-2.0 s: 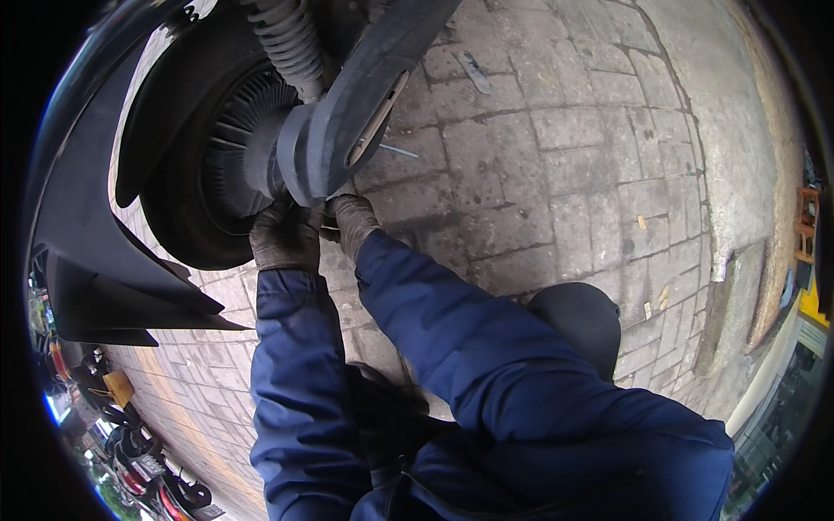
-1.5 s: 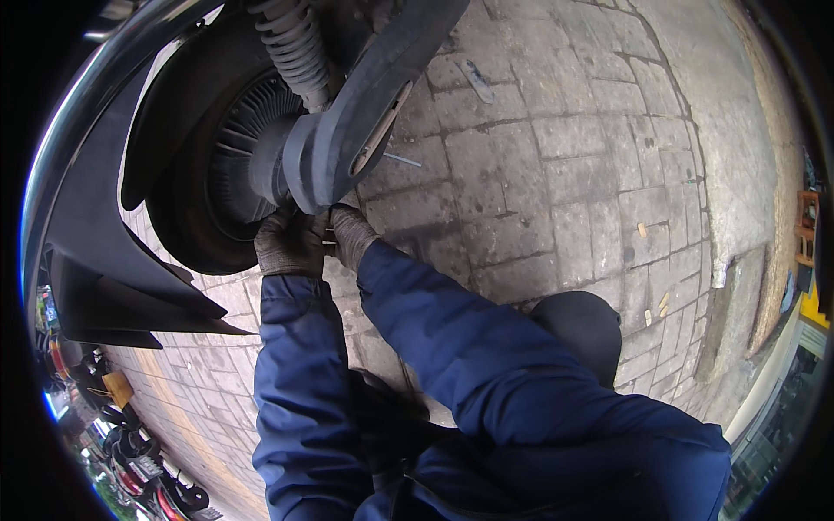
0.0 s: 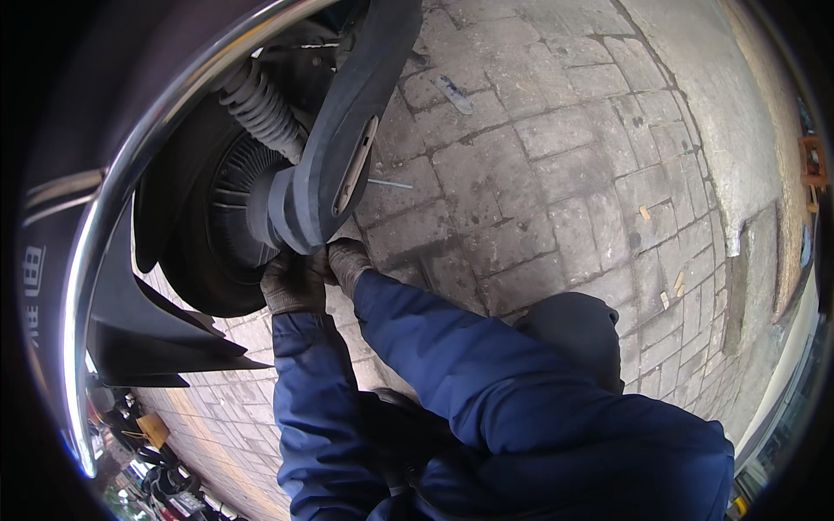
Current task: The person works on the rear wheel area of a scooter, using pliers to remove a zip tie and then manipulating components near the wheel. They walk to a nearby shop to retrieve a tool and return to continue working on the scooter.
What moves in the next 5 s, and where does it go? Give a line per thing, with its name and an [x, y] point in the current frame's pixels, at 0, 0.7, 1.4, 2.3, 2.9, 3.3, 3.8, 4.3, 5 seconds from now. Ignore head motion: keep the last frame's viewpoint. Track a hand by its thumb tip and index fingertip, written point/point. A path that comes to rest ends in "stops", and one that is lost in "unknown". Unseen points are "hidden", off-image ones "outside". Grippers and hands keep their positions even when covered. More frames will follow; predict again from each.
left hand: [278, 250]/[288, 230] [275, 251]/[286, 233] [279, 251]/[289, 233] [281, 251]/[288, 232] [298, 244]/[299, 238] [325, 241]/[318, 241] [332, 241]/[317, 233] [325, 240]/[320, 234] [334, 235]/[331, 231]
right hand: [321, 244]/[318, 250] [313, 252]/[312, 255] [311, 250]/[311, 249] [320, 228]/[316, 224] [327, 232]/[324, 238] [317, 228]/[319, 209] [369, 302]/[369, 299] [329, 238]/[333, 235] [404, 210]/[406, 217]

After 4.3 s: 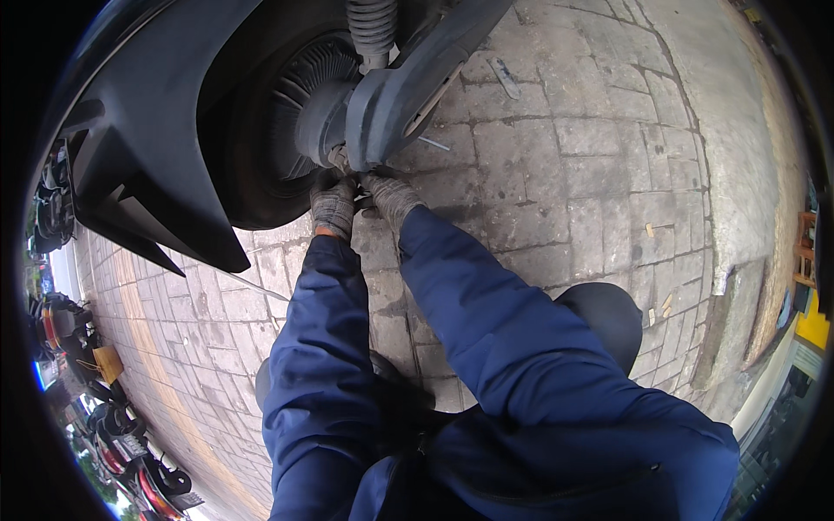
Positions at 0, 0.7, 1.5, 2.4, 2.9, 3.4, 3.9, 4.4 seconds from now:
left hand: [353, 177]/[349, 170] [364, 175]/[360, 171] [376, 186]/[356, 183] [402, 223]/[398, 215] [385, 462]/[386, 441] unknown
right hand: [358, 176]/[359, 176] [429, 173]/[428, 182] [445, 163]/[447, 166] [421, 183]/[427, 182] [478, 316]/[473, 308] [587, 342]/[577, 329] [197, 472]/[221, 465] [89, 334]/[98, 330]

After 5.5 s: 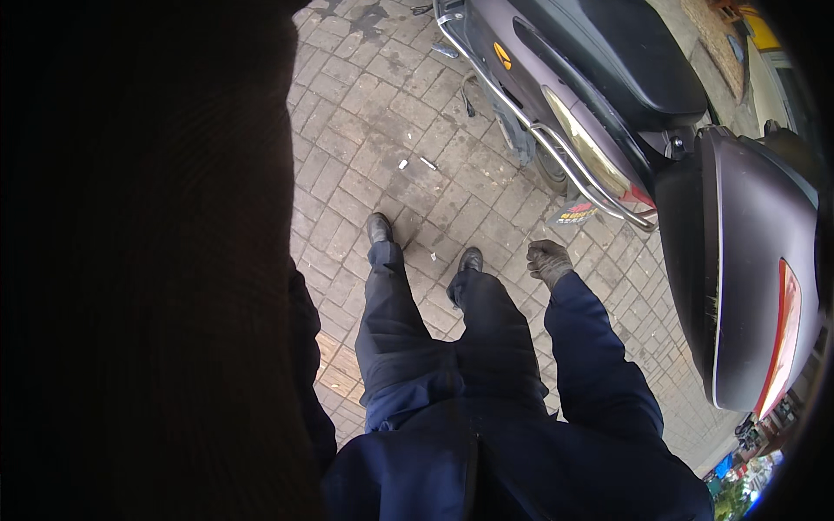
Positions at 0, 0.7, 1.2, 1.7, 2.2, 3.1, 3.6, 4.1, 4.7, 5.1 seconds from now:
left hand: [322, 323]/outside [486, 98]/[492, 80] [482, 76]/[489, 64] [478, 106]/[485, 93] [485, 115]/[497, 97] [487, 116]/[497, 98] stops
right hand: [530, 249]/[527, 248] [476, 205]/[479, 201] [483, 242]/[483, 241] [480, 236]/[475, 236] [478, 240]/[474, 239] [476, 241]/[471, 240] [476, 241]/[471, 240] [474, 243]/[470, 242] [481, 241]/[475, 242] [482, 239]/[477, 240]

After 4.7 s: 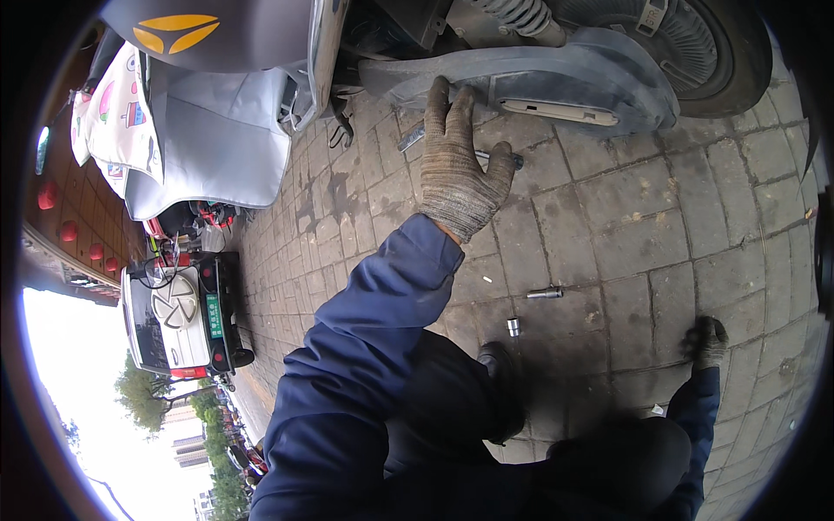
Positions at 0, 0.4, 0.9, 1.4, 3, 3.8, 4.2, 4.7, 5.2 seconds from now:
left hand: [496, 147]/[468, 89] [501, 151]/[470, 97] [500, 152]/[471, 99] [467, 134]/[441, 98] [332, 98]/[307, 100] [334, 97]/[308, 103] [330, 101]/[305, 104] [322, 106]/[306, 101] [322, 108]/[306, 103]

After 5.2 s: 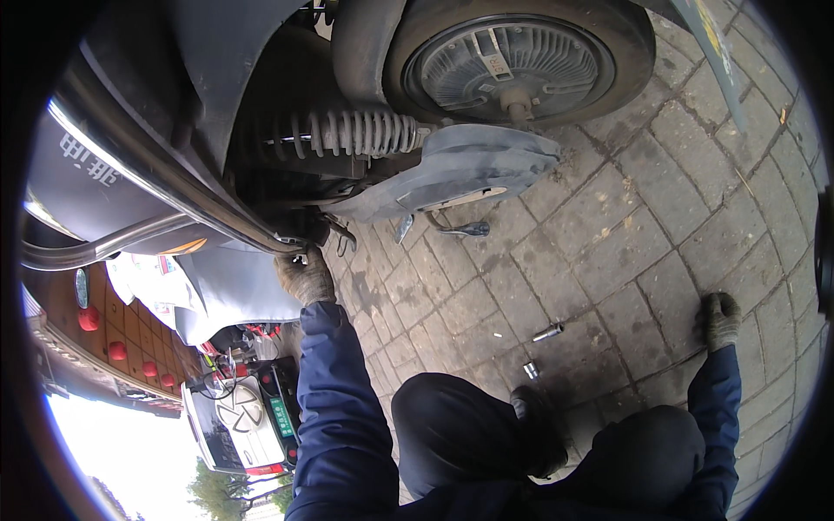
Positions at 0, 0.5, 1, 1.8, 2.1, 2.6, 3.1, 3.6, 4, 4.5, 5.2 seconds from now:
left hand: [308, 243]/[295, 242] [311, 247]/[291, 242] [322, 196]/[303, 185] [322, 189]/[307, 178] [322, 207]/[307, 202] [284, 187]/[305, 179] [302, 179]/[309, 178] [324, 189]/[295, 194] [322, 192]/[297, 198] [321, 193]/[295, 201] [327, 190]/[302, 192]
right hand: [713, 293]/[709, 300] [712, 295]/[707, 302] [715, 293]/[711, 299] [714, 295]/[710, 302] [714, 296]/[710, 303] [717, 296]/[712, 301] [716, 298]/[711, 302] [716, 302]/[712, 304] stops

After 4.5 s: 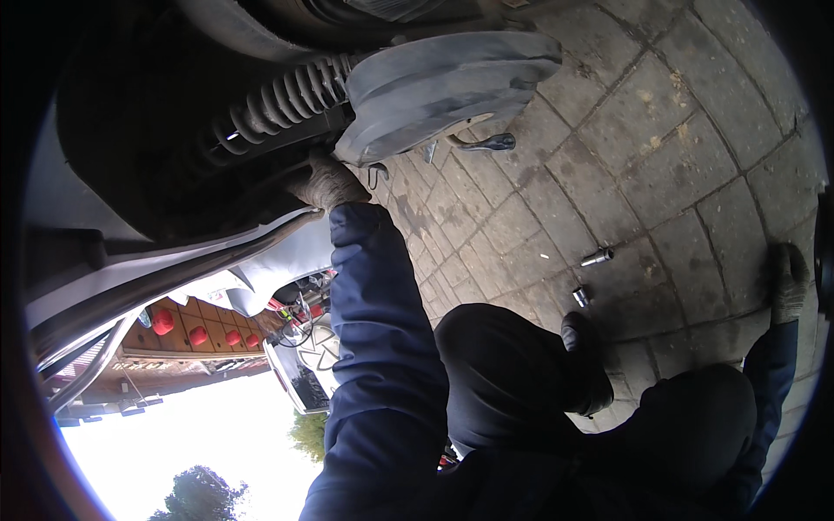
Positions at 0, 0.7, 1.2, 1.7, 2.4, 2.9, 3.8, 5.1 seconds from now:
short chrome socket: [581, 297] [581, 297] [581, 297] [581, 297] [581, 297] [581, 297] [564, 310] [484, 287]
left hand: [313, 150]/[293, 164] [316, 147]/[295, 155] [316, 142]/[297, 154] [457, 209]/[441, 193] [496, 197]/[493, 189] [514, 188]/[512, 180] [586, 283]/[575, 265] [532, 293]/[524, 285]
right hand: [785, 252]/[782, 248] [783, 247]/[781, 240] [784, 234]/[780, 236] [779, 228]/[777, 234] [792, 241]/[792, 231] [549, 419]/[564, 386] [590, 373]/[598, 338] [599, 387]/[614, 352]

